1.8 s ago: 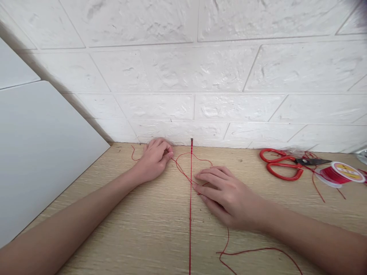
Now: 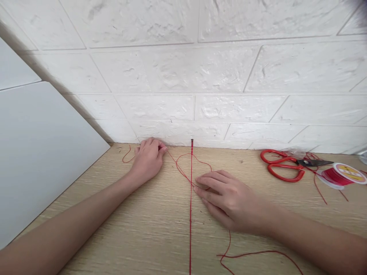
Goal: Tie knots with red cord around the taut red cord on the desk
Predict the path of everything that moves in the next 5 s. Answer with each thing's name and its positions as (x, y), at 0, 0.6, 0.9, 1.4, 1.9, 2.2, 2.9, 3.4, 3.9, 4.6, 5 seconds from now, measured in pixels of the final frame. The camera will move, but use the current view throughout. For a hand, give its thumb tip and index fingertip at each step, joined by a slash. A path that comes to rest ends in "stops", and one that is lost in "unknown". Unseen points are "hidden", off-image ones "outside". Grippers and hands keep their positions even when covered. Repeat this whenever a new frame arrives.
thin red knotting cord: (185, 175) (185, 175) (185, 175) (185, 175) (185, 175) (186, 176) (187, 176) (189, 175) (192, 170) (195, 163) (193, 164)
left hand: (164, 147)/(162, 151) (176, 161)/(175, 158) (174, 155)/(171, 158) (168, 148)/(169, 151) (161, 145)/(162, 147) (175, 157)/(177, 154) (174, 159)/(175, 157) (173, 157)/(177, 155) (173, 159)/(178, 155) (172, 157)/(178, 157) (170, 158)/(178, 157)
right hand: (207, 201)/(196, 195) (208, 201)/(195, 196) (208, 201)/(196, 195) (208, 201)/(195, 195) (208, 199)/(194, 193) (208, 197)/(201, 194) (210, 183)/(210, 182) (218, 174)/(212, 169) (223, 169)/(212, 161) stops

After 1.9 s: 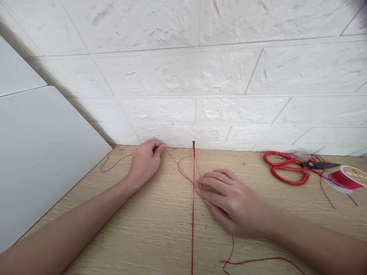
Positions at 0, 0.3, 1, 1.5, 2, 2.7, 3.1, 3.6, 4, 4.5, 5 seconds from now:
thin red knotting cord: (187, 177) (188, 178) (189, 178) (191, 178) (194, 172) (196, 165) (195, 166) (194, 165) (195, 163) (194, 162) (195, 159)
left hand: (163, 146)/(164, 149) (177, 159)/(179, 156) (176, 161)/(177, 159) (175, 159)/(179, 157) (175, 161)/(180, 157) (173, 159)/(180, 159) (172, 160)/(179, 159) (185, 182)/(194, 164) (184, 176)/(189, 163) (188, 166)/(190, 161) (187, 160)/(186, 165)
right hand: (210, 203)/(196, 196) (211, 200)/(203, 197) (212, 185)/(213, 184) (220, 177)/(214, 171) (225, 171)/(214, 163) (227, 172)/(212, 165) (227, 170)/(213, 162) (208, 192)/(195, 168) (210, 187)/(199, 166) (199, 165)/(200, 161) (203, 163)/(203, 164)

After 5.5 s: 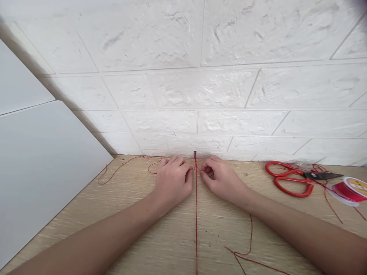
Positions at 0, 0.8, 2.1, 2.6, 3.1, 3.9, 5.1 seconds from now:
thin red knotting cord: (197, 169) (196, 167) (196, 168) (196, 167) (196, 168) (195, 167) (206, 176)
left hand: (190, 170)/(190, 174) (191, 168)/(191, 170) (190, 170)/(189, 179) (190, 170)/(190, 180) (189, 170)/(189, 179) (190, 177)/(185, 186) (200, 175)/(191, 184)
right hand: (204, 172)/(204, 175) (202, 170)/(201, 171) (203, 169)/(204, 175) (204, 169)/(204, 174) (204, 169)/(204, 174) (203, 169)/(207, 176) outside

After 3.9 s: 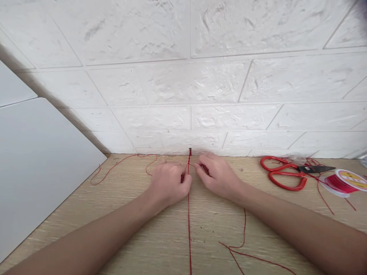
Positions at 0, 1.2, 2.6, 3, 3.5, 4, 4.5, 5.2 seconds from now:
thin red knotting cord: (190, 164) (201, 173) (197, 170) stops
left hand: (186, 174)/(180, 183) (195, 172)/(186, 181) (192, 179)/(196, 182) (200, 194)/(209, 187) (206, 198)/(220, 198) (207, 201)/(219, 201) (203, 193)/(211, 195) (203, 191)/(212, 189)
right hand: (198, 166)/(202, 173) outside (199, 191)/(204, 197) (203, 193)/(202, 197) (207, 194)/(203, 199) (206, 193)/(205, 198) (202, 186)/(210, 196) (199, 178)/(210, 197)

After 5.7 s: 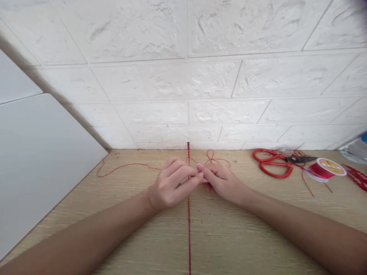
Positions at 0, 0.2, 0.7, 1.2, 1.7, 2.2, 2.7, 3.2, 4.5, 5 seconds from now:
left hand: (197, 178)/(203, 179) (201, 179)/(207, 174) (199, 181)/(205, 183) (198, 180)/(204, 181) (202, 179)/(206, 176) (201, 176)/(207, 174) (201, 177)/(208, 176) (199, 179)/(207, 176) (199, 181)/(202, 186) (203, 180)/(213, 178)
right hand: (197, 167)/(209, 184) (196, 171)/(211, 187) (198, 170)/(212, 189) (199, 171)/(212, 189) (198, 173)/(212, 189) (198, 173)/(213, 189) (198, 174)/(212, 190) (198, 172)/(211, 190) (197, 171)/(208, 196) (200, 180)/(207, 194)

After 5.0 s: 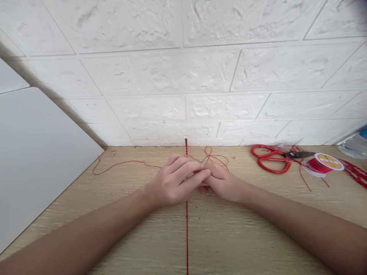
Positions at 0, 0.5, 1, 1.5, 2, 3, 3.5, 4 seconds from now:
thin red knotting cord: (194, 158) (193, 158) (193, 158) (194, 159) (194, 159) (194, 159) (195, 159) (203, 160)
left hand: (200, 177)/(210, 175) (208, 193)/(222, 191) (197, 178)/(209, 175) (204, 181)/(202, 177) stops
right hand: (197, 177)/(205, 191) (203, 185)/(210, 185) (195, 176)/(206, 184) stops

